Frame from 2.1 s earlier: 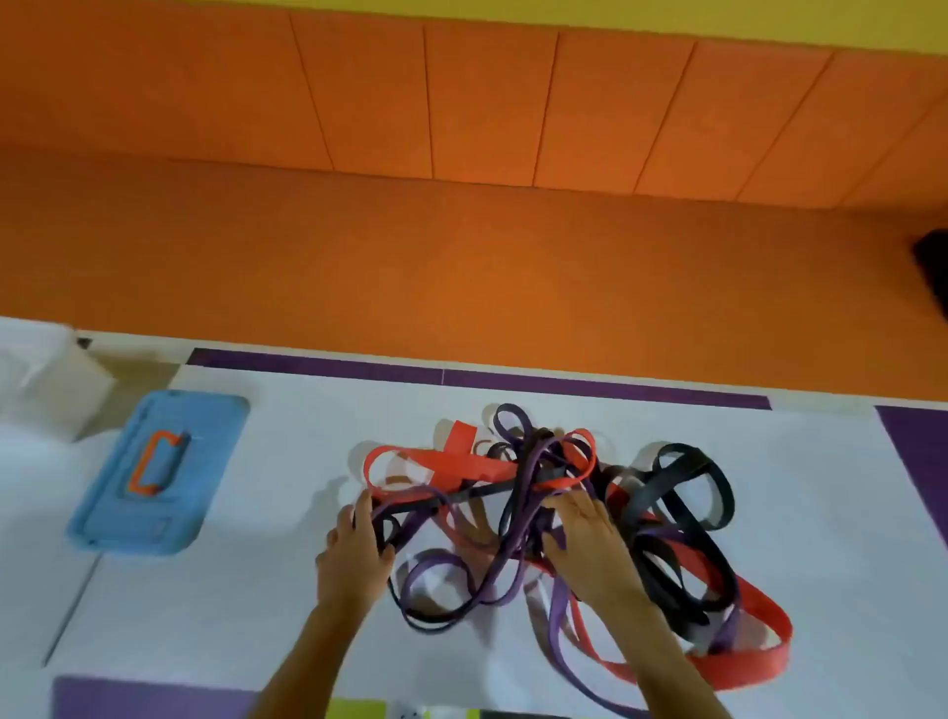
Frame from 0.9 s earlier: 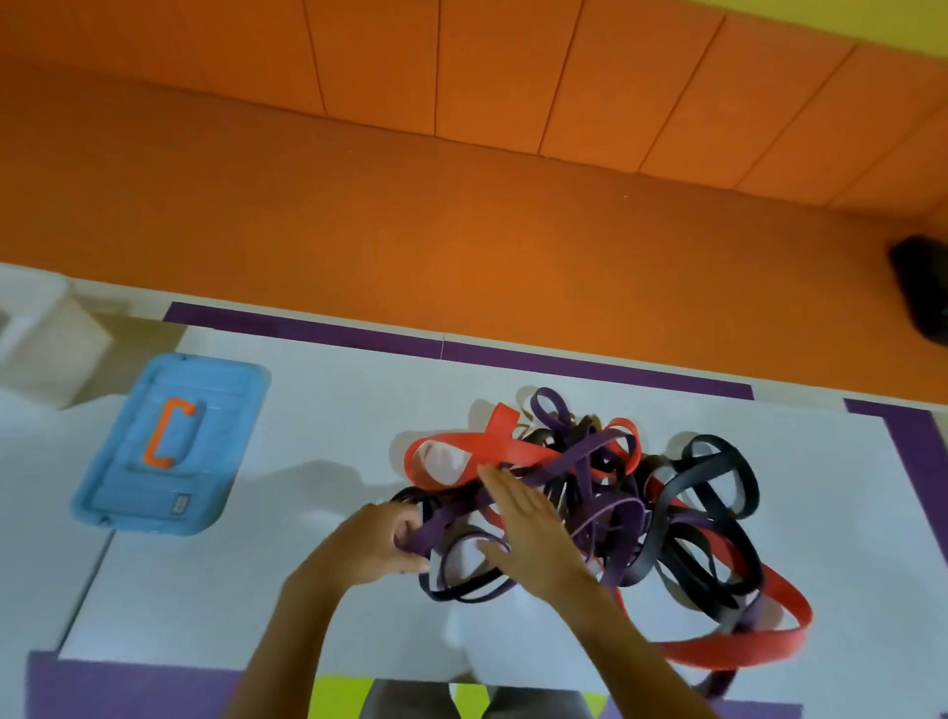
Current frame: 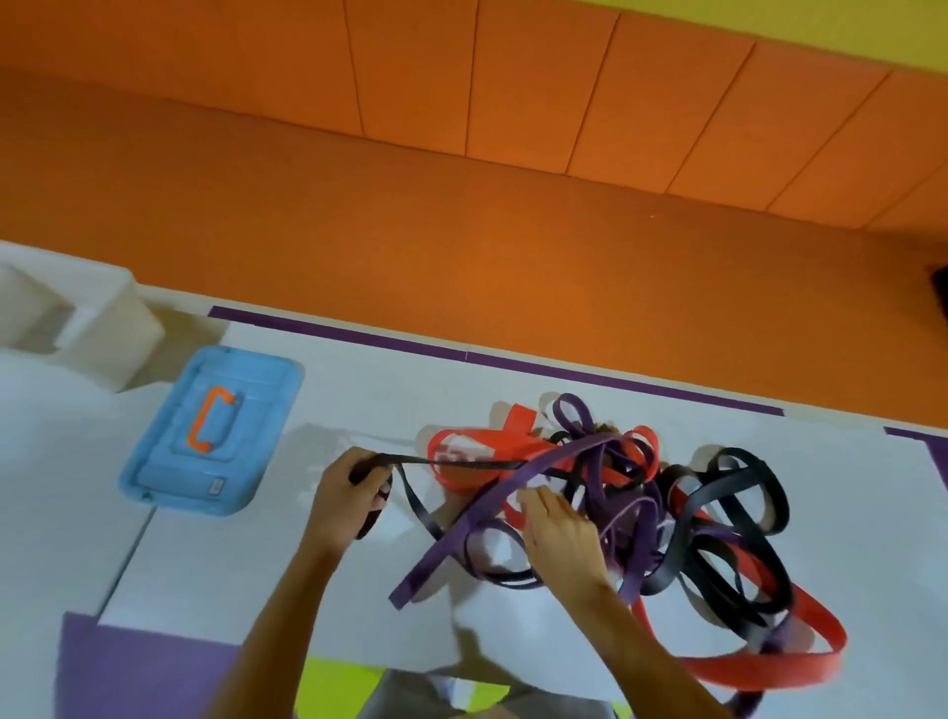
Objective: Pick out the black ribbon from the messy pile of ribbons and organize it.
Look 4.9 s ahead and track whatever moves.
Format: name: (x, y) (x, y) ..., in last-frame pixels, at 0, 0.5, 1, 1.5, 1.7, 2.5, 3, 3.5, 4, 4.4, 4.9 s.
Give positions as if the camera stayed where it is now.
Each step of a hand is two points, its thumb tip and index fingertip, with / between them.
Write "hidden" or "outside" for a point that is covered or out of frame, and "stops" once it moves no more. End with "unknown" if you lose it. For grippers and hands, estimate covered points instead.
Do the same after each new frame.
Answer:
wide red ribbon: (533, 451) (533, 451) (533, 451) (533, 451) (533, 451) (535, 460) (526, 444) (499, 440) (527, 462) (513, 463) (513, 463)
purple ribbon: (578, 504) (581, 525) (590, 534) (568, 524) (564, 527) (581, 520) (546, 520) (550, 529) (565, 527) (565, 523) (558, 520)
thin black ribbon: (459, 489) (461, 503) (505, 522) (491, 525) stops
left hand: (378, 471)/(382, 475) (384, 461)/(372, 452) (487, 562)/(491, 544) (485, 608)/(493, 564) (461, 585)/(436, 591) (524, 472)/(497, 449) (496, 444)/(483, 428) (403, 413)/(383, 393) (426, 472)/(405, 425) (495, 499)/(459, 483) (421, 575)/(428, 554)
right hand: (544, 549)/(527, 515) (572, 585)/(558, 557) (564, 603)/(555, 582) (582, 529)/(582, 509) (572, 528)/(566, 510) (559, 565)/(551, 551) (560, 500)/(579, 475) (620, 525)/(633, 522) (578, 545)/(594, 505) (571, 568)/(586, 519) (551, 553)/(541, 541)

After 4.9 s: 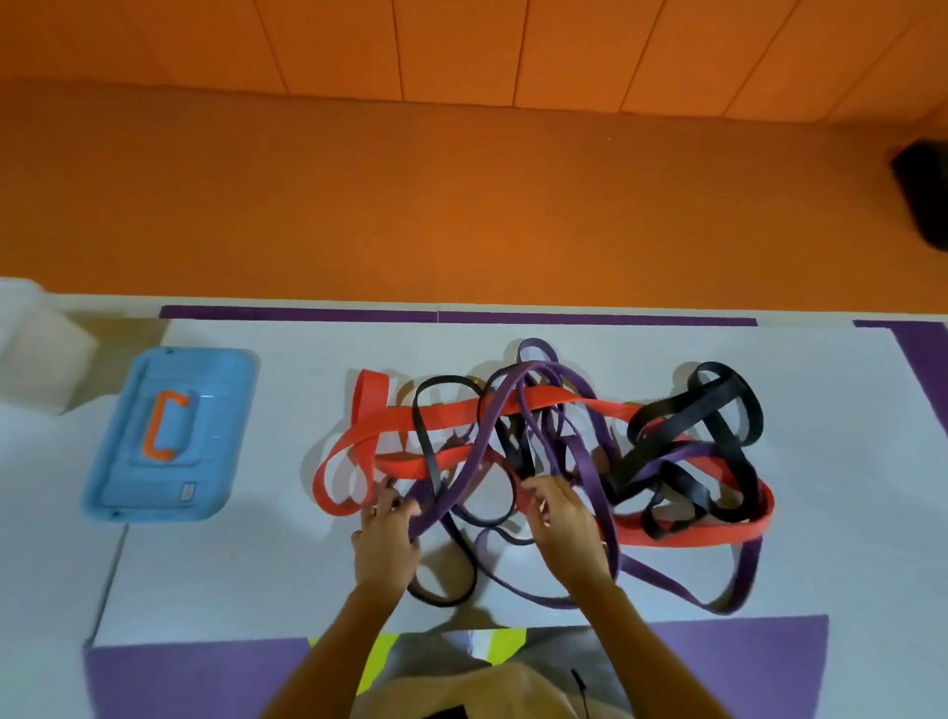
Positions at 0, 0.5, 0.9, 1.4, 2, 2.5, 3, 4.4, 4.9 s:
wide red ribbon: (489, 411) (489, 411) (489, 411) (489, 411) (489, 411) (489, 411) (489, 411) (507, 425) (460, 416)
purple ribbon: (541, 467) (526, 467) (533, 467) (539, 481) (565, 486) (547, 479) (571, 452) (568, 498) (563, 489)
wide black ribbon: (692, 445) (692, 445) (692, 445) (692, 445) (692, 445) (692, 445) (692, 445) (692, 445) (625, 422)
thin black ribbon: (452, 497) (421, 519) (428, 532) (462, 527) (486, 480) (506, 462) (606, 437) (549, 534) (517, 546)
left hand: (413, 543)/(418, 521) (387, 525)/(392, 510) (456, 510)/(445, 498) (517, 513)/(519, 481) (473, 438)/(462, 425) (509, 447)/(501, 449) (605, 494)/(606, 445) (498, 423)/(500, 426) (412, 384)/(423, 384)
right hand: (537, 500)/(525, 490) (481, 573)/(482, 517) (499, 549)/(498, 518) (523, 470)/(529, 456) (580, 474)/(587, 468) (561, 474)/(567, 464) (570, 438)/(571, 419) (560, 502)/(580, 460) (581, 491)/(601, 449)

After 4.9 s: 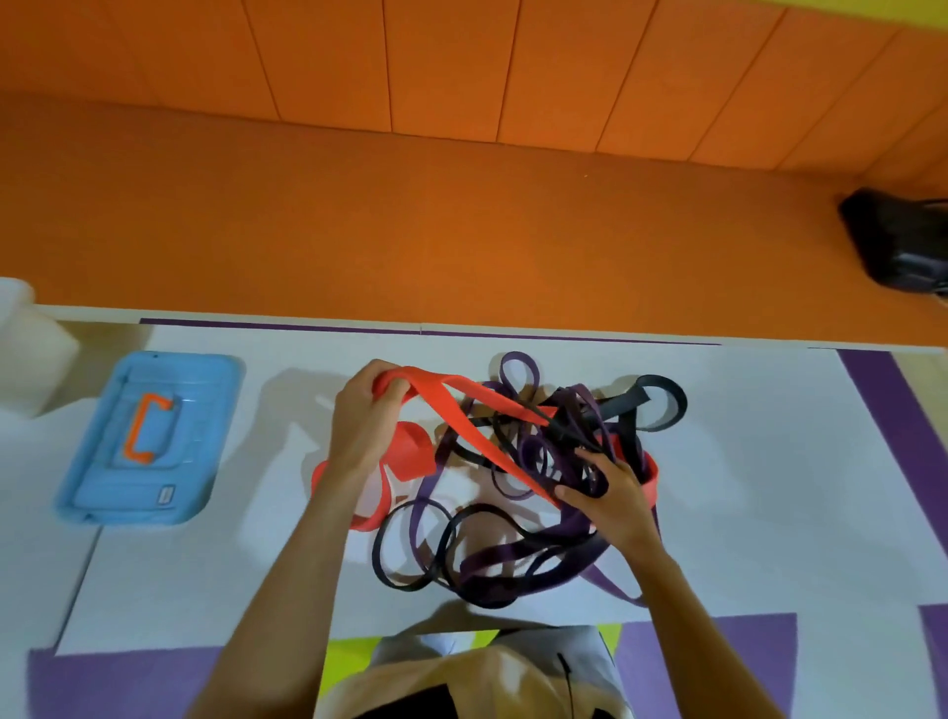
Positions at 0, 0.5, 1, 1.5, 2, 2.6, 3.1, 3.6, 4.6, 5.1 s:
wide red ribbon: (444, 415) (401, 452) (399, 464) stops
purple ribbon: (541, 489) (534, 494) (547, 496) (557, 499) (602, 483) (634, 499) (601, 505) (585, 506) (597, 502) (625, 494)
wide black ribbon: (600, 430) (579, 442) (578, 447) (574, 446) (574, 446) (580, 460) (581, 460) (584, 453) (591, 459) (592, 444)
thin black ribbon: (496, 526) (503, 538) (532, 547) (554, 529) (582, 522) (623, 539) (598, 552) (576, 549) (605, 516) (611, 488)
left hand: (401, 380)/(412, 381) (373, 432)/(363, 422) (554, 487)/(508, 454) (530, 502)/(475, 468) (597, 512)/(608, 491) (625, 531)/(624, 533) (569, 510)/(576, 493) (577, 469)/(554, 418) (548, 508)/(552, 496) (626, 446)/(579, 421)
right hand: (558, 490)/(576, 452) (609, 512)/(600, 476) (616, 521)/(599, 487) (610, 501)/(602, 464) (648, 490)/(629, 451) (687, 500)/(677, 459) (658, 515)/(655, 486) (613, 511)/(631, 464) (673, 424)/(679, 412) (657, 417)/(664, 401)

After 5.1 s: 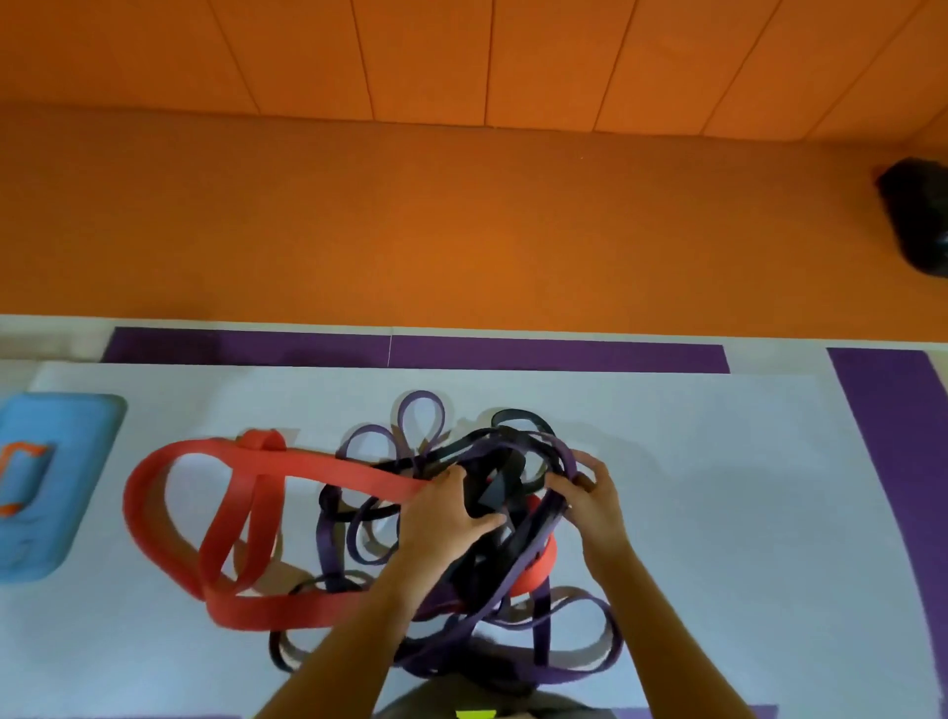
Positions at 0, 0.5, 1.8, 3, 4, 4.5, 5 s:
wide red ribbon: (281, 523) (281, 523) (281, 523) (281, 523) (267, 541) (287, 532) (285, 521)
purple ribbon: (496, 571) (496, 571) (470, 594) (445, 594) (453, 597) (475, 585) (494, 579)
wide black ribbon: (489, 497) (494, 506) (432, 563) (433, 563) (420, 573) stops
thin black ribbon: (481, 563) (487, 558) (508, 575) (488, 622) (486, 616) (508, 600) (479, 573)
left hand: (506, 511)/(466, 476) (479, 536)/(474, 501) (444, 566)/(469, 505) (432, 542)/(468, 515) (460, 600)/(433, 611) (423, 580)/(405, 592) (370, 568)/(348, 534)
right hand: (546, 478)/(558, 458) (564, 464)/(581, 437) (573, 576)/(599, 538) (534, 613)/(558, 568) (521, 532)/(534, 517) (551, 520)/(591, 512) (546, 503)/(556, 478)

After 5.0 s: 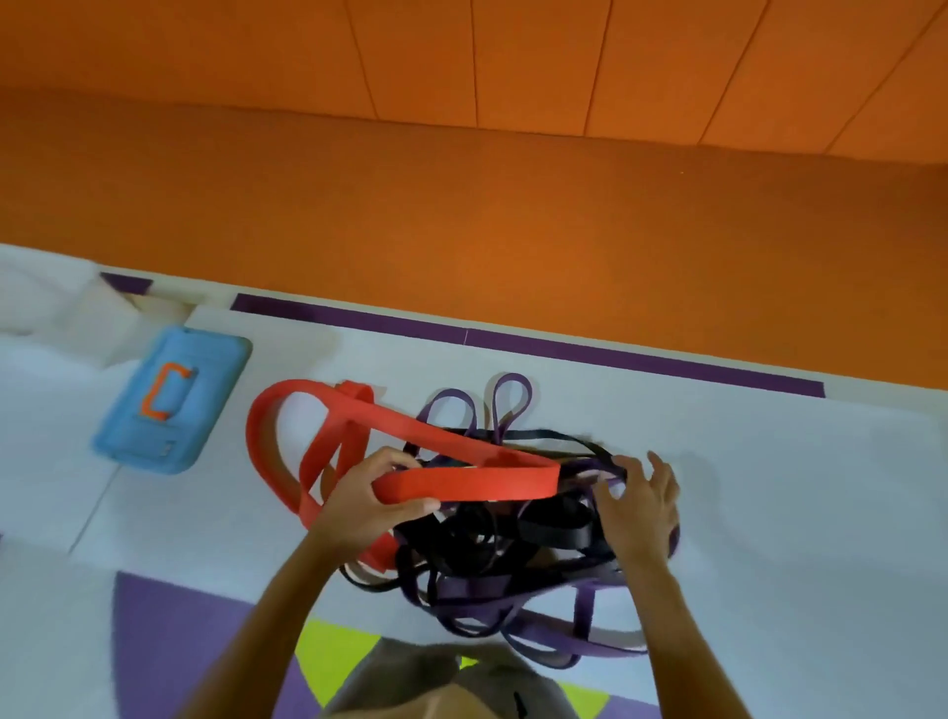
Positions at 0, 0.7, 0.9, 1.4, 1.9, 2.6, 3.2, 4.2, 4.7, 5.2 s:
wide red ribbon: (363, 460) (343, 452) (340, 453) (341, 455) (342, 460) (248, 429) (219, 422) (234, 426) stops
purple ribbon: (541, 556) (526, 520) (526, 520) (526, 520) (526, 520) (526, 520) (526, 520) (523, 540) (525, 537) (534, 542)
wide black ribbon: (489, 534) (489, 534) (489, 534) (489, 534) (489, 534) (489, 534) (489, 534) (498, 536) (496, 512) (495, 503)
thin black ribbon: (526, 549) (499, 509) (499, 509) (499, 509) (499, 509) (499, 509) (476, 500) (490, 524) (490, 517) (483, 529)
left hand: (435, 503)/(420, 472) (222, 415)/(223, 427) (254, 412)/(253, 415) (316, 451)/(272, 423) (298, 465)/(294, 428) (210, 432)/(204, 394) (250, 432)/(249, 388) (439, 527)/(440, 494) (404, 478)/(401, 465) (484, 494)/(467, 478)
right hand: (603, 486)/(616, 465) (457, 476)/(460, 453) (409, 466)/(409, 443) (386, 444)/(406, 396) (360, 475)/(366, 448) (280, 475)/(284, 447) (348, 479)/(351, 471) (570, 562)/(575, 531) (605, 512)/(621, 487) (574, 511)/(570, 464)

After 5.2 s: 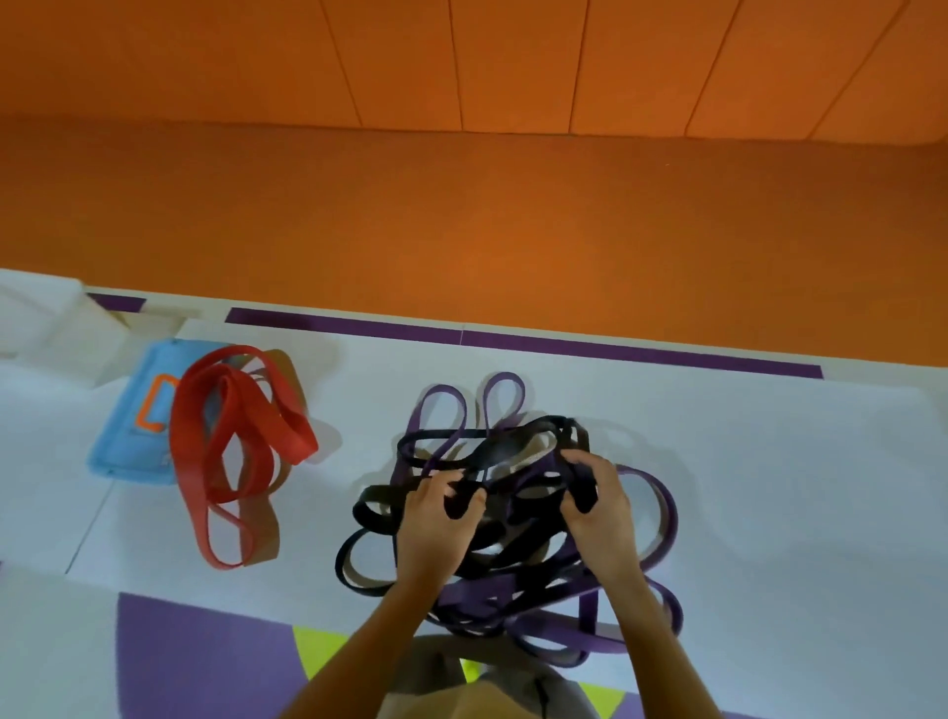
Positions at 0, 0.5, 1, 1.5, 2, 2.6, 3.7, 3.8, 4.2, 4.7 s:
purple ribbon: (533, 541) (533, 541) (528, 535) (543, 525) (543, 525) (537, 536) (514, 531) (523, 530) (528, 537) (534, 539)
wide black ribbon: (489, 497) (501, 503) (478, 498) (413, 516) (401, 499) (381, 478) stops
thin black ribbon: (481, 526) (495, 512) (489, 513) (490, 500) (487, 487) (509, 486) (506, 451) (507, 448) (508, 447) (517, 458)
left hand: (480, 490)/(463, 475) (486, 491)/(440, 441) (457, 512)/(449, 505) (363, 537)/(355, 523) (389, 505)/(388, 473) (433, 431)/(430, 414) (443, 427)/(450, 431) (457, 437)/(466, 445) (478, 423)/(461, 422) (495, 451)/(485, 434)
right hand: (571, 502)/(564, 455) (589, 497)/(600, 456) (596, 491)/(600, 460) (477, 457)/(467, 430) (461, 465)/(458, 462) (479, 466)/(476, 439) (561, 377)/(556, 375) (556, 373)/(553, 374) (550, 410)/(547, 418) (563, 402)/(559, 411)

